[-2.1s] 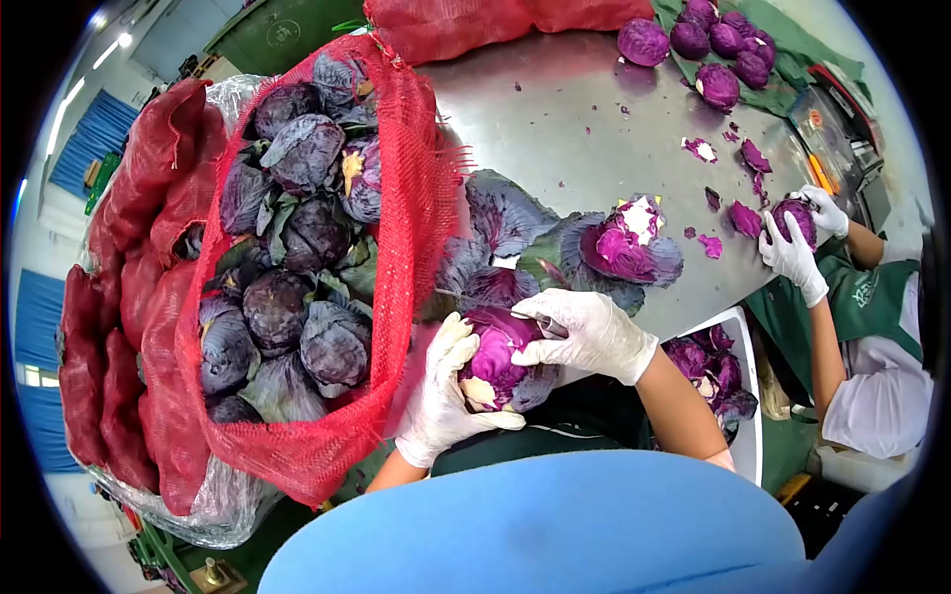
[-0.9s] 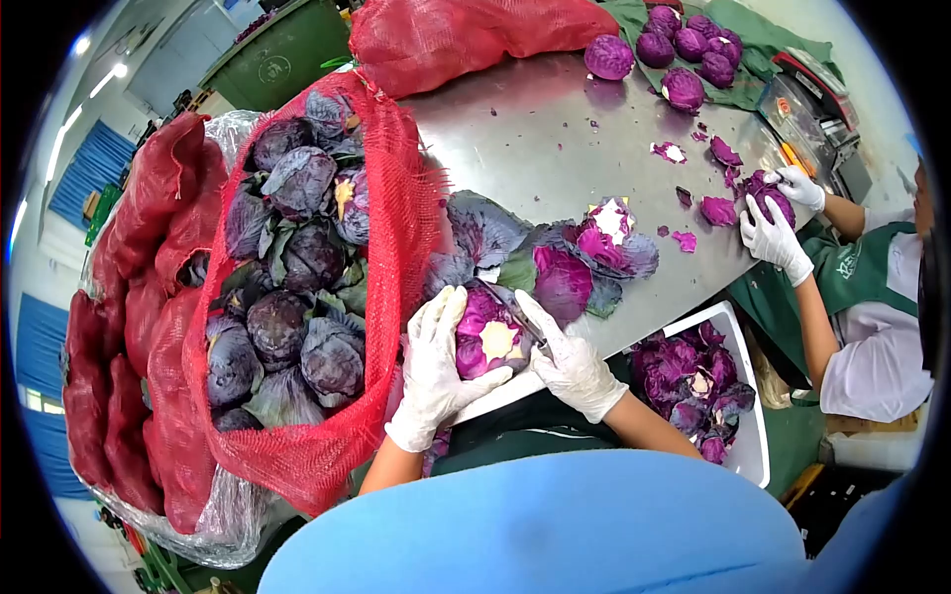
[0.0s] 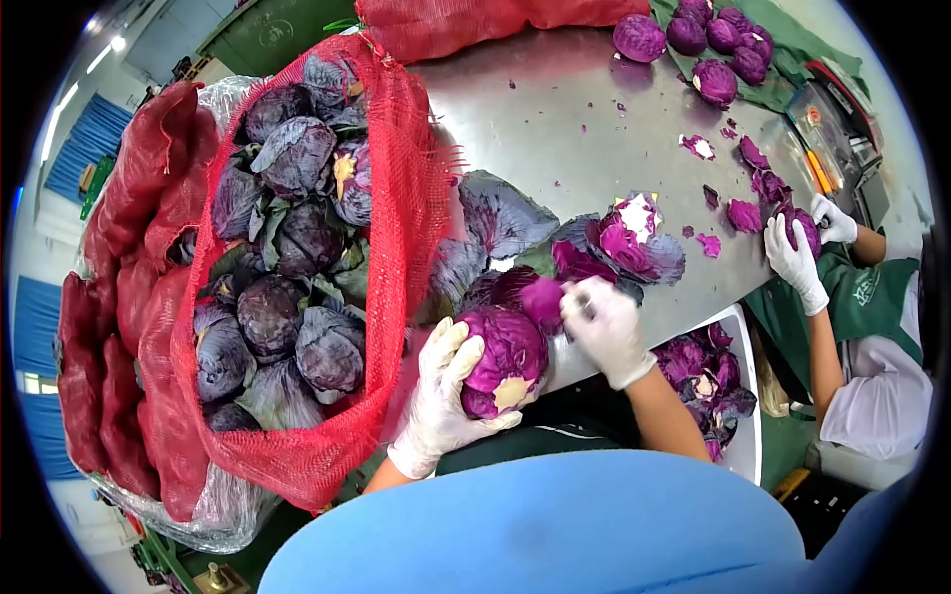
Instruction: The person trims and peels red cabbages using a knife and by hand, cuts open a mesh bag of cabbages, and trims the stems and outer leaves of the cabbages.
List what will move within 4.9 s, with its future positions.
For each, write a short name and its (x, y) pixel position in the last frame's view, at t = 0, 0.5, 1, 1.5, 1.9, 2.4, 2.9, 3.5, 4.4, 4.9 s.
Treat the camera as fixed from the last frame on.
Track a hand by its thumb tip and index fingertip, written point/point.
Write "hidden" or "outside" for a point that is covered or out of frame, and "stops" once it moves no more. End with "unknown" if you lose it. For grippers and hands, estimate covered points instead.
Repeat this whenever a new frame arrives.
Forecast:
red cabbage: (498, 359) (515, 377) (492, 360) (500, 343) (514, 351) (495, 352) (495, 365) (476, 355) (502, 365) (491, 359)
curved knife: (535, 297) (513, 305) (557, 273) (543, 339) (554, 345) (548, 326) (536, 297) (589, 270) (482, 315) (620, 306)
left hand: (511, 413)/(482, 340) (517, 419)/(523, 395) (502, 415)/(459, 326) (507, 395)/(449, 304) (549, 390)/(499, 313) (524, 397)/(460, 329) (520, 411)/(466, 344) (493, 412)/(427, 330) (521, 414)/(479, 333) (500, 419)/(440, 322)
right hand: (564, 300)/(567, 291) (531, 337)/(537, 331) (560, 305)/(560, 306) (547, 358)/(542, 300) (560, 362)/(549, 299) (526, 346)/(544, 288) (521, 344)/(524, 320) (568, 279)/(579, 263) (505, 374)/(520, 335) (600, 312)/(609, 279)

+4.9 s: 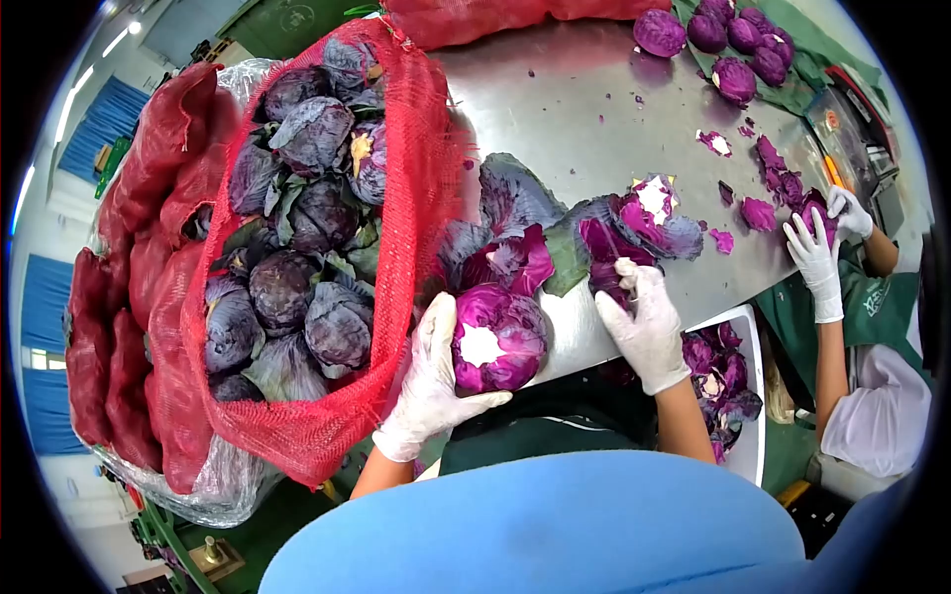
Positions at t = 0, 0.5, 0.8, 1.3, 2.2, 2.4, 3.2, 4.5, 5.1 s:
red cabbage: (498, 339) (522, 339) (532, 337) (540, 325) (502, 345) (507, 342) (499, 349) (530, 288) (509, 287)
curved knife: (630, 294) (571, 358) (575, 362) (566, 345) (546, 311) (540, 294) (514, 290) hidden hidden
left hand: (504, 401)/(449, 298) (537, 389)/(500, 298) (549, 381)/(518, 298) (561, 366)/(539, 290) (518, 404)/(478, 314) (527, 394)/(483, 306) (514, 399)/(476, 317) (519, 323)/(495, 272) (504, 313)/(477, 266)
right hand: (610, 299)/(620, 265) (563, 372)/(575, 309) (567, 373)/(587, 308) (579, 343)/(582, 289) (516, 330)/(541, 297) (525, 323)/(537, 301) (524, 321)/(528, 299) (559, 319)/(566, 280) (581, 290)/(582, 271)

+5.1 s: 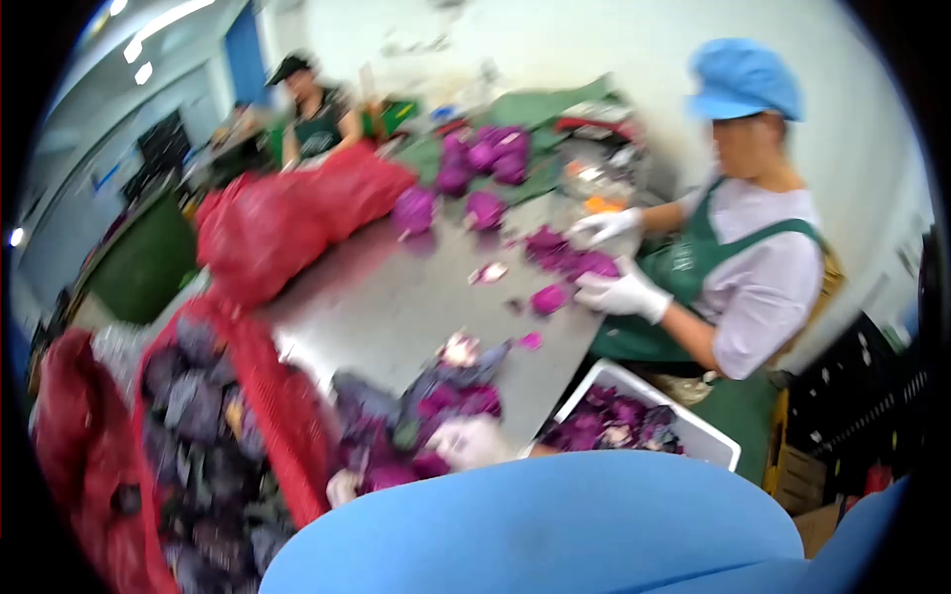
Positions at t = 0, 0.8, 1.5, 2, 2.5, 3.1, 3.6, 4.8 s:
red cabbage: (386, 475) (400, 501) (414, 535) (378, 521) (394, 477) (381, 426) (397, 348) (433, 395)
curved knife: hidden (380, 448) (399, 468) (412, 481) (450, 435) (417, 366) (487, 320) (472, 345)
left hand: (394, 494)/(356, 471) (423, 511)/(368, 472) (436, 580)/(414, 533) (388, 542)/(339, 499) (366, 484)/(347, 459) (344, 459)/(367, 436) (343, 350)/(380, 343) (411, 417)/(357, 384)
right hand: (437, 449)/(431, 436) (408, 458)/(413, 451) (377, 484)/(385, 473) (426, 517)/(395, 487) (462, 482)/(469, 467) (413, 430)/(395, 372) (472, 350)/(457, 345) (476, 375)/(454, 361)

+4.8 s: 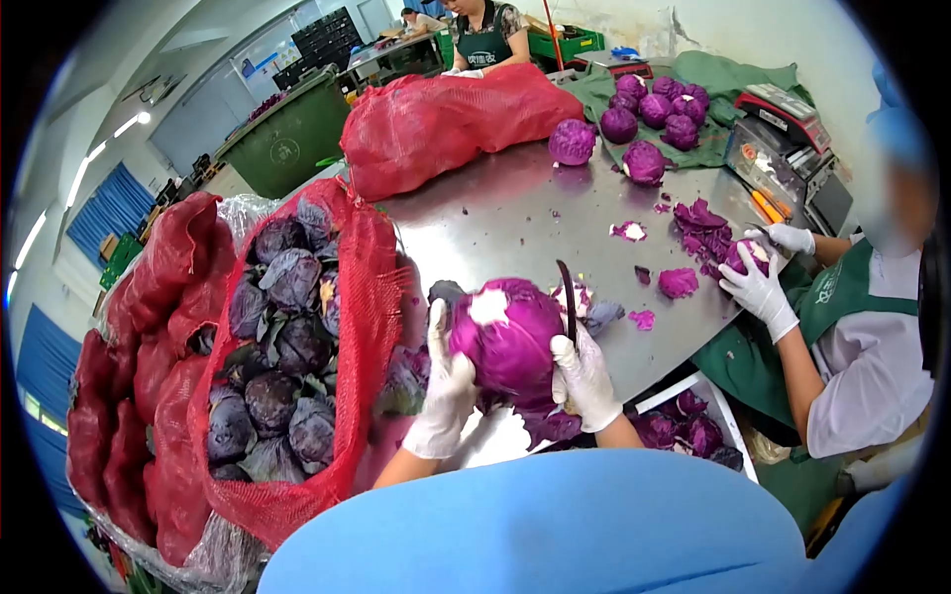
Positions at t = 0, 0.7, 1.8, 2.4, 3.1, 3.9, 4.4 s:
red cabbage: (508, 340) (505, 361) (511, 363) (507, 370) (491, 379) (464, 404) (464, 409)
curved knife: (569, 304) (541, 369) (522, 361) (591, 347) (530, 377) (443, 415) (473, 373)
left hand: (472, 355)/(442, 302) (522, 394)/(484, 312) (530, 392)/(483, 325) (517, 413)/(481, 331) (506, 427)/(462, 342) (476, 455)/(440, 368) (477, 461)/(438, 375)
right hand: (555, 339)/(549, 313) (541, 387)/(539, 340) (544, 396)/(543, 335) (578, 368)/(585, 326) (525, 356)/(539, 352) (475, 397)/(482, 379) (471, 389)/(479, 350)

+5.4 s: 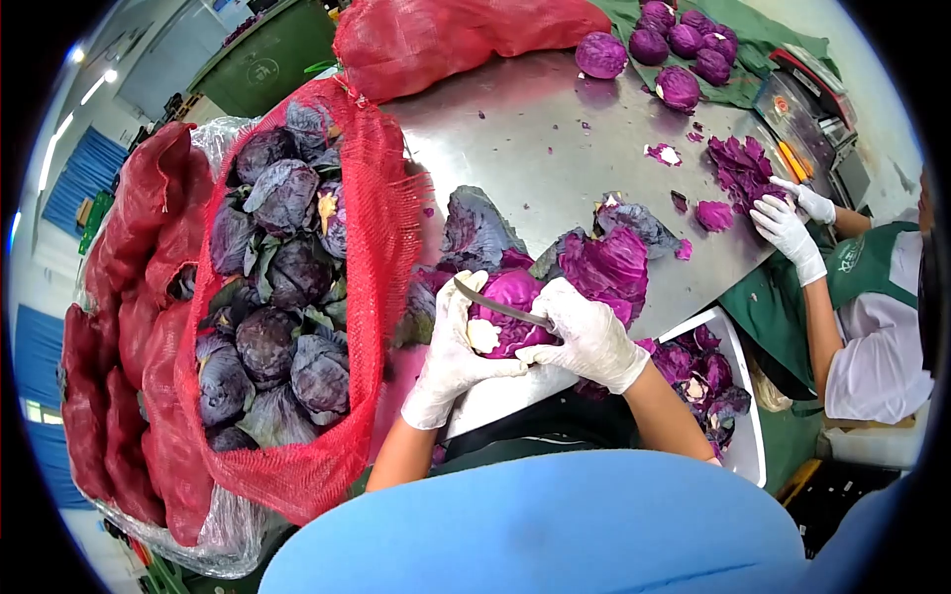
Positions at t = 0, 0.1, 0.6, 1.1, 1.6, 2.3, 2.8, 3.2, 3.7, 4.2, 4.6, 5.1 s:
red cabbage: (511, 313) (511, 308) (496, 300) (486, 312) (473, 200) (624, 86) stops
curved knife: (505, 309) (515, 319) (619, 288) (566, 271) (681, 232) (598, 202) (742, 344) (696, 370) (553, 275) hidden hidden hidden
open red mesh bag of cabbages: (297, 300) (297, 300) (297, 300) (297, 300) (297, 300) (297, 300) (297, 300) (297, 300) (286, 323) (277, 339) (286, 310) (304, 272)
pile of cabbage leaves: (550, 267) (550, 267) (550, 267) (550, 267) (550, 267) (561, 285) (707, 404) (692, 407) hidden hidden hidden hidden
left hand: (528, 374)/(477, 274) (529, 367)/(479, 271) (506, 327)/(466, 260) (506, 351)/(462, 271) (429, 187)/(478, 184) (506, 321)/(474, 235) (678, 459)/(704, 373) (607, 463)/(623, 411) (288, 445)/(264, 431) (210, 493)/(203, 469) (239, 502)/(250, 457) (274, 396)/(264, 403)
right hand: (524, 356)/(537, 315) (530, 355)/(549, 330) (585, 287)/(606, 259) (568, 313)/(564, 307) (650, 267)/(649, 250) (625, 238)/(604, 203) (746, 383)/(739, 343) (701, 398)/(695, 368) (565, 335)/(549, 324) (380, 353)/(339, 360) (396, 312)/(388, 314) (420, 123)/(414, 125)

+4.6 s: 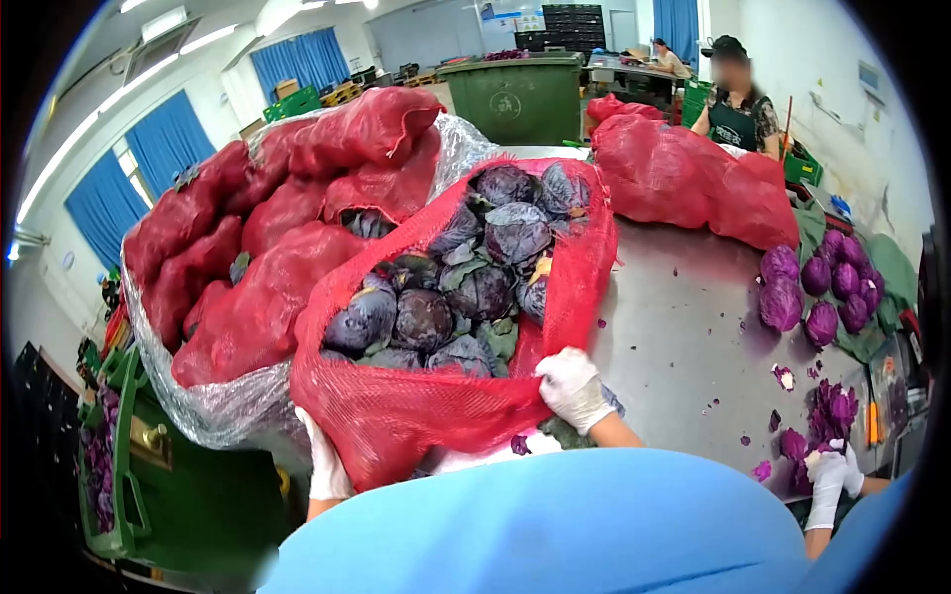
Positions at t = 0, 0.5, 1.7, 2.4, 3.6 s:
curved knife: hidden hidden hidden (461, 385) (419, 393)
open red mesh bag of cabbages: (453, 312) (487, 297) (487, 290) (488, 291) (478, 296)
left hand: (291, 405)/(329, 385) (412, 364)/(386, 361) (440, 383)/(432, 376) (417, 351)/(407, 336) (396, 344)/(386, 338)
right hand: (545, 378)/(539, 375) (652, 258)/(648, 257) (509, 328)/(491, 306) (454, 424)/(450, 427) (407, 431)/(407, 437)

